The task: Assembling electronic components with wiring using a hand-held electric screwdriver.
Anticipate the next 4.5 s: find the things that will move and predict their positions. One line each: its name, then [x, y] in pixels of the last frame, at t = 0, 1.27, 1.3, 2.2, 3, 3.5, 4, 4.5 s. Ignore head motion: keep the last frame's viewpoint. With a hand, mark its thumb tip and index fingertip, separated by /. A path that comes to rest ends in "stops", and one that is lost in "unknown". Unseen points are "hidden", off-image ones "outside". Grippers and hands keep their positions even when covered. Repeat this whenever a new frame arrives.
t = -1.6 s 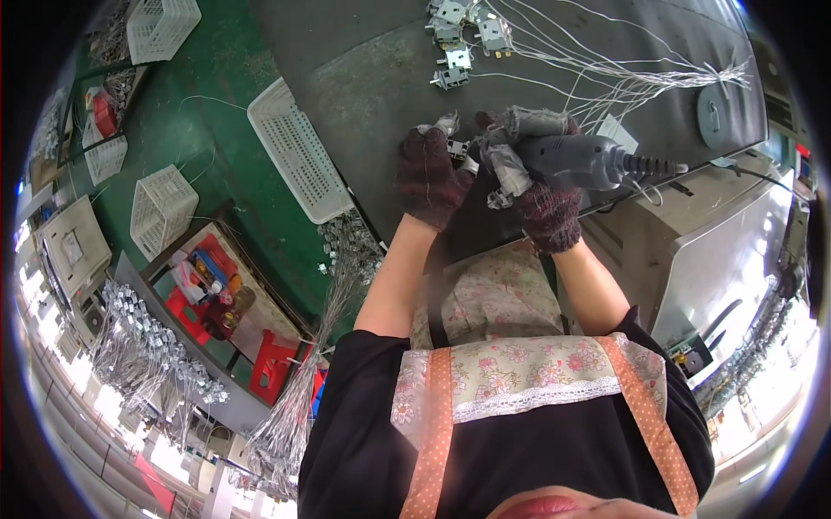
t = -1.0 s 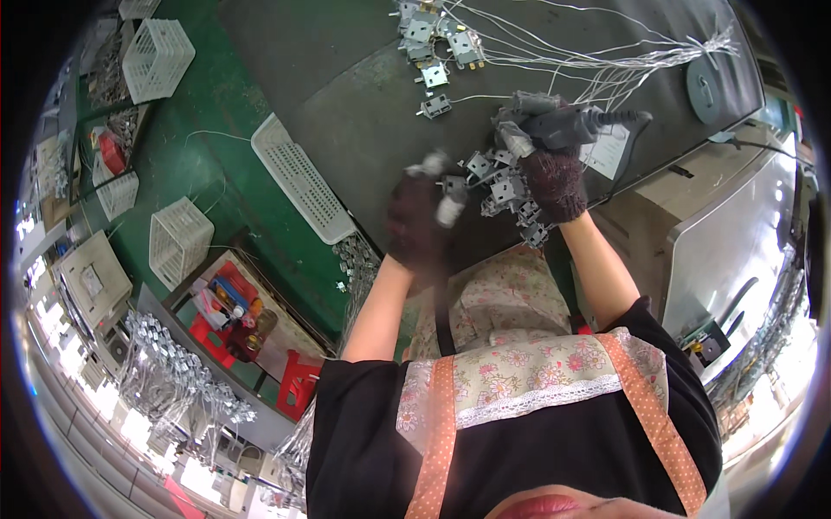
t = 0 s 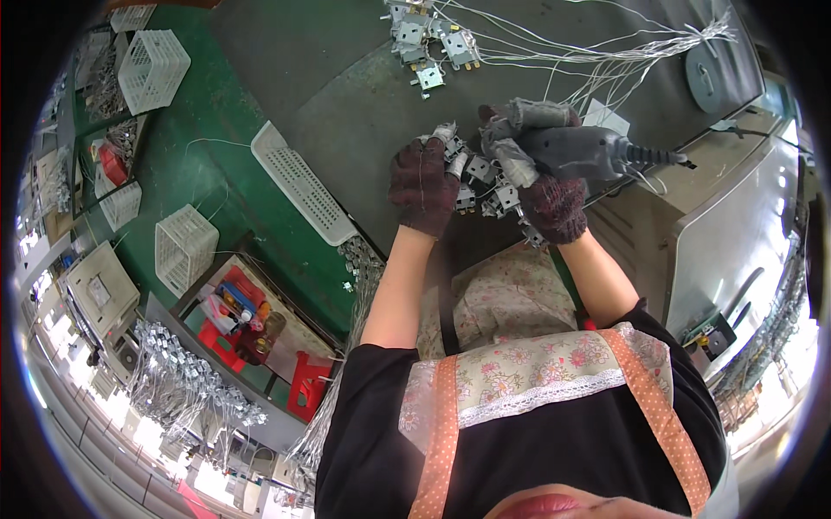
dark grey electric screwdriver: [576, 152] [564, 148] [565, 149] [562, 128] [542, 103] [546, 104] [560, 112] [548, 119]
tied bunch of wired metal components: [476, 162] [477, 164] [479, 163] [479, 92] [478, 80] [450, 102] [464, 106] [460, 108]
left hand: [458, 160]/[439, 140] [457, 163]/[443, 140] [456, 162]/[443, 139] [446, 112]/[431, 83] [448, 69]/[447, 36] [463, 144]/[446, 114] [472, 131]/[461, 104] [470, 143]/[477, 117]
right hand: [501, 149]/[513, 115] [490, 148]/[490, 123] [491, 147]/[491, 123] [512, 131]/[516, 120] [505, 118]/[510, 97] [507, 117]/[515, 94] [520, 114]/[531, 98] [509, 125]/[520, 109]

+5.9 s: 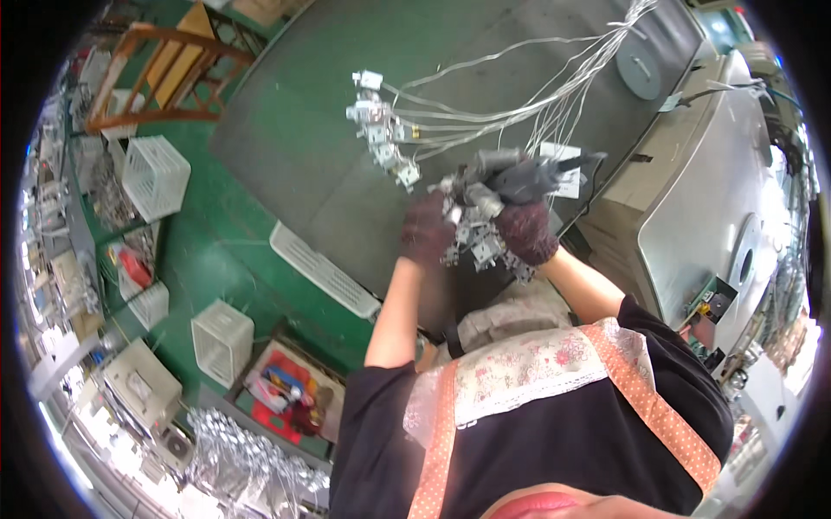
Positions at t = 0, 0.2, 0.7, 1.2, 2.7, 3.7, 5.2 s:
dark grey electric screwdriver: [526, 179] [514, 187] [517, 187] [521, 172] [508, 171] [483, 164] [483, 167]
tied bunch of wired metal components: [449, 195] [449, 204] [448, 205] [448, 205] [446, 193] [422, 195] [425, 204]
left hand: [454, 221]/[443, 200] [448, 222]/[442, 203] [453, 220]/[444, 201] [452, 219]/[441, 199] [430, 185]/[441, 181] [424, 216]/[424, 197] [425, 220]/[412, 202]
right hand: [474, 203]/[477, 186] [464, 199]/[471, 174] [467, 201]/[481, 170] [471, 186]/[478, 165] [477, 183]/[484, 169] [458, 186]/[464, 168] [453, 191]/[460, 169]

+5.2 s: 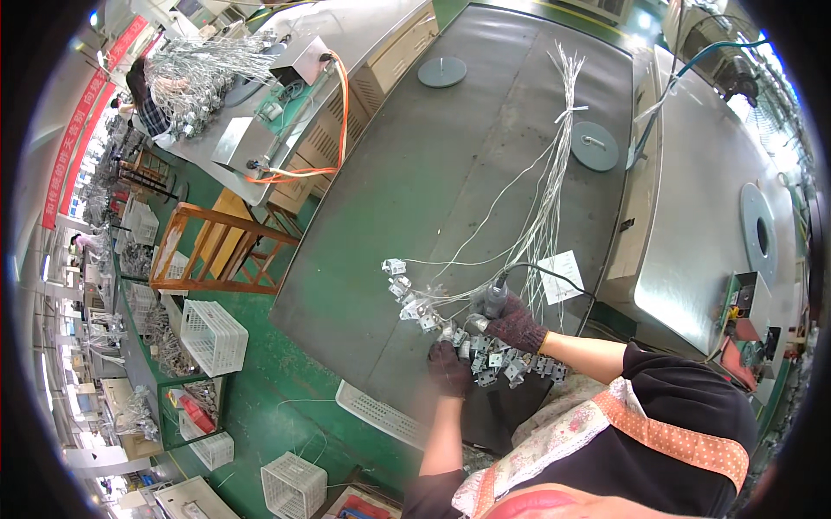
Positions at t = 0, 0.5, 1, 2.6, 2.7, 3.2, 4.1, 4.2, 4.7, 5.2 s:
dark grey electric screwdriver: [493, 297] [484, 308] [511, 293] [515, 286] [516, 284] [506, 300] [542, 319] [546, 318] [540, 302] [525, 272]
tied bunch of wired metal components: [461, 339] [454, 333] [480, 329] [483, 339] [483, 338] [465, 336] [477, 344] [478, 343] stops
left hand: [465, 352]/[450, 340] [463, 351]/[449, 340] [456, 345]/[446, 333] [473, 348]/[457, 336] [476, 350]/[461, 338] [430, 308]/[416, 290] [460, 346]/[472, 345] [461, 345]/[474, 342] [461, 345]/[476, 342] [472, 361]/[467, 357]
right hand: [474, 324]/[476, 305] [458, 331]/[459, 320] [471, 319]/[470, 304] [472, 314]/[473, 293] [472, 313]/[473, 293] [472, 320]/[476, 295] [498, 345]/[498, 319] [500, 343]/[501, 318] [496, 329]/[497, 308] [488, 302]/[485, 285]

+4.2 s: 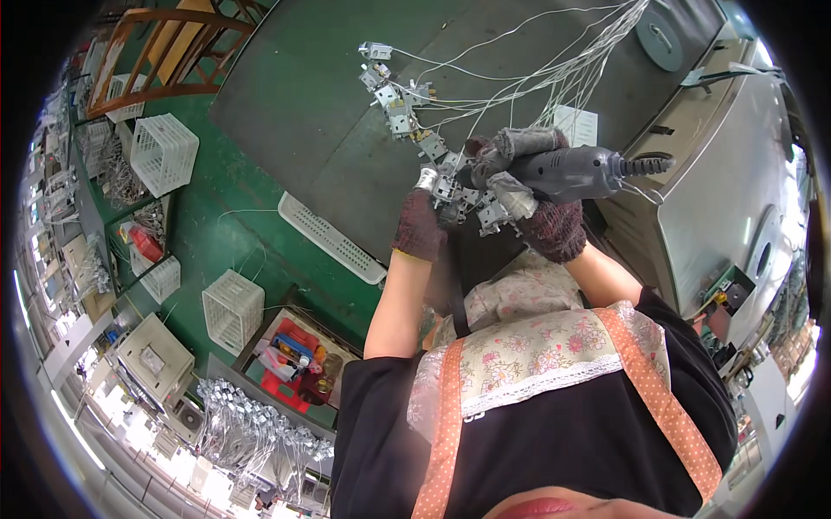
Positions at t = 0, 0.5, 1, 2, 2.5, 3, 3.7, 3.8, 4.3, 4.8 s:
dark grey electric screwdriver: [567, 173] [564, 149] [556, 103] [506, 121] [544, 155] [534, 168] [531, 139] [534, 130] [511, 122] [554, 144]
tied bunch of wired metal components: [453, 171] [454, 171] [455, 164] [449, 155] [439, 164] [437, 166] [439, 166] [441, 165] [451, 166] [454, 169]
left hand: [432, 167]/[448, 169] [432, 168]/[451, 169] [441, 191]/[435, 184] [389, 101]/[366, 64] [441, 194]/[422, 169] [441, 197]/[426, 174] [441, 195]/[424, 175] [444, 195]/[429, 178] [418, 141]/[387, 119] [448, 172]/[429, 151]
right hand: [495, 179]/[507, 146] [493, 159]/[503, 132] [492, 120]/[494, 98] [464, 143]/[473, 120] [476, 180]/[482, 146] [460, 196]/[462, 162] [457, 168]/[457, 147] [467, 147]/[467, 126] [465, 138]/[474, 116] [495, 165]/[505, 127]

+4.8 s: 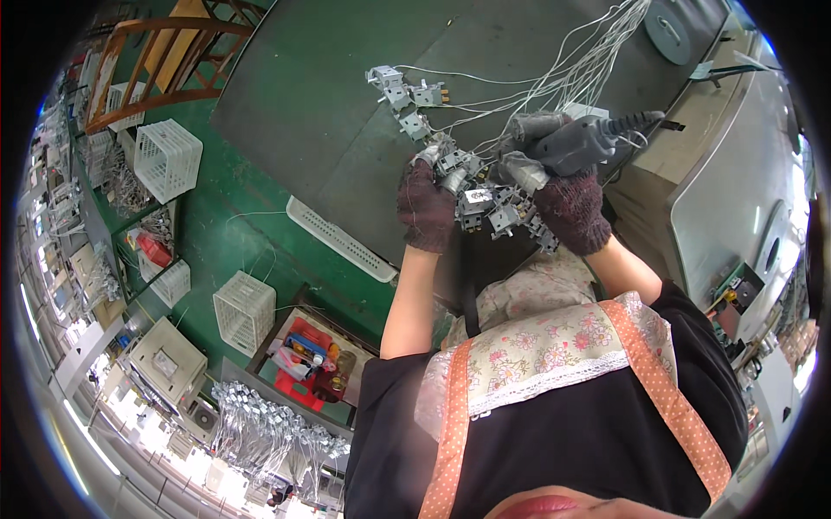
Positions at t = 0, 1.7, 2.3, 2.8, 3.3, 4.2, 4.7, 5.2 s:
dark grey electric screwdriver: [571, 147] [526, 128] [535, 144] [537, 132] [535, 139] [533, 132] [529, 133] [531, 98]
left hand: [462, 172]/[441, 151] [475, 193]/[449, 170] [462, 149]/[424, 142] [453, 173]/[433, 148] [456, 167]/[437, 145] [459, 170]/[435, 143] [458, 164]/[439, 145] [452, 168]/[442, 155]
right hand: [511, 168]/[521, 129] [480, 140]/[487, 118] [491, 154]/[500, 131] [479, 145]/[493, 113] [478, 154]/[488, 126] [480, 144]/[487, 117] [476, 148]/[484, 116] [484, 117]/[488, 97]

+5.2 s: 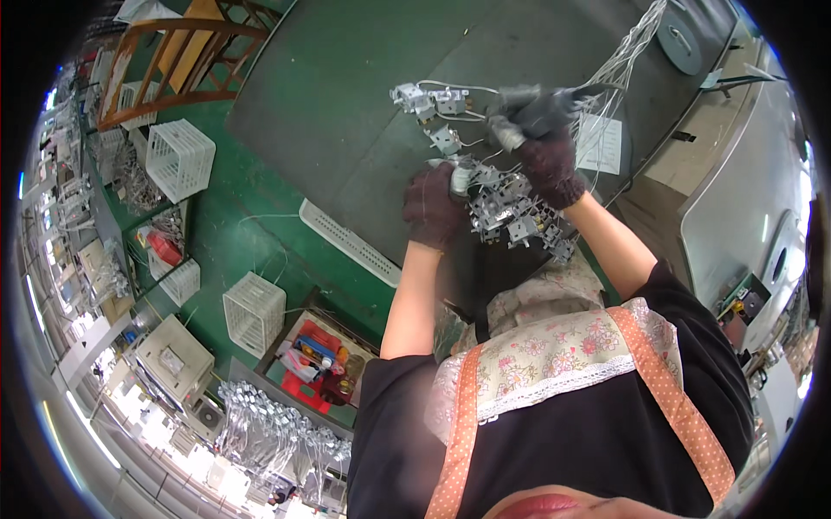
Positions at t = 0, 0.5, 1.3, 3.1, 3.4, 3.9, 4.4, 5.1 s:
dark grey electric screwdriver: [545, 112] [524, 133] [569, 166] [582, 154] [563, 173] [557, 166] [547, 124] [546, 134]
tied bunch of wired metal components: [491, 183] [487, 185] [484, 190] [486, 190] [483, 199] [487, 195] [494, 189] [492, 186]
left hand: [466, 179]/[456, 166] [456, 142]/[432, 113] [444, 139]/[466, 136] [454, 177]/[438, 154] [458, 188]/[444, 170] [461, 188]/[446, 170] [466, 194]/[455, 177] [457, 105]/[456, 97]
right hand: [499, 129]/[504, 110] [484, 157]/[490, 132] [499, 175]/[513, 138] [532, 147]/[522, 121] [494, 183]/[503, 149] [492, 179]/[498, 148] [495, 135]/[500, 114] [495, 143]/[504, 121]

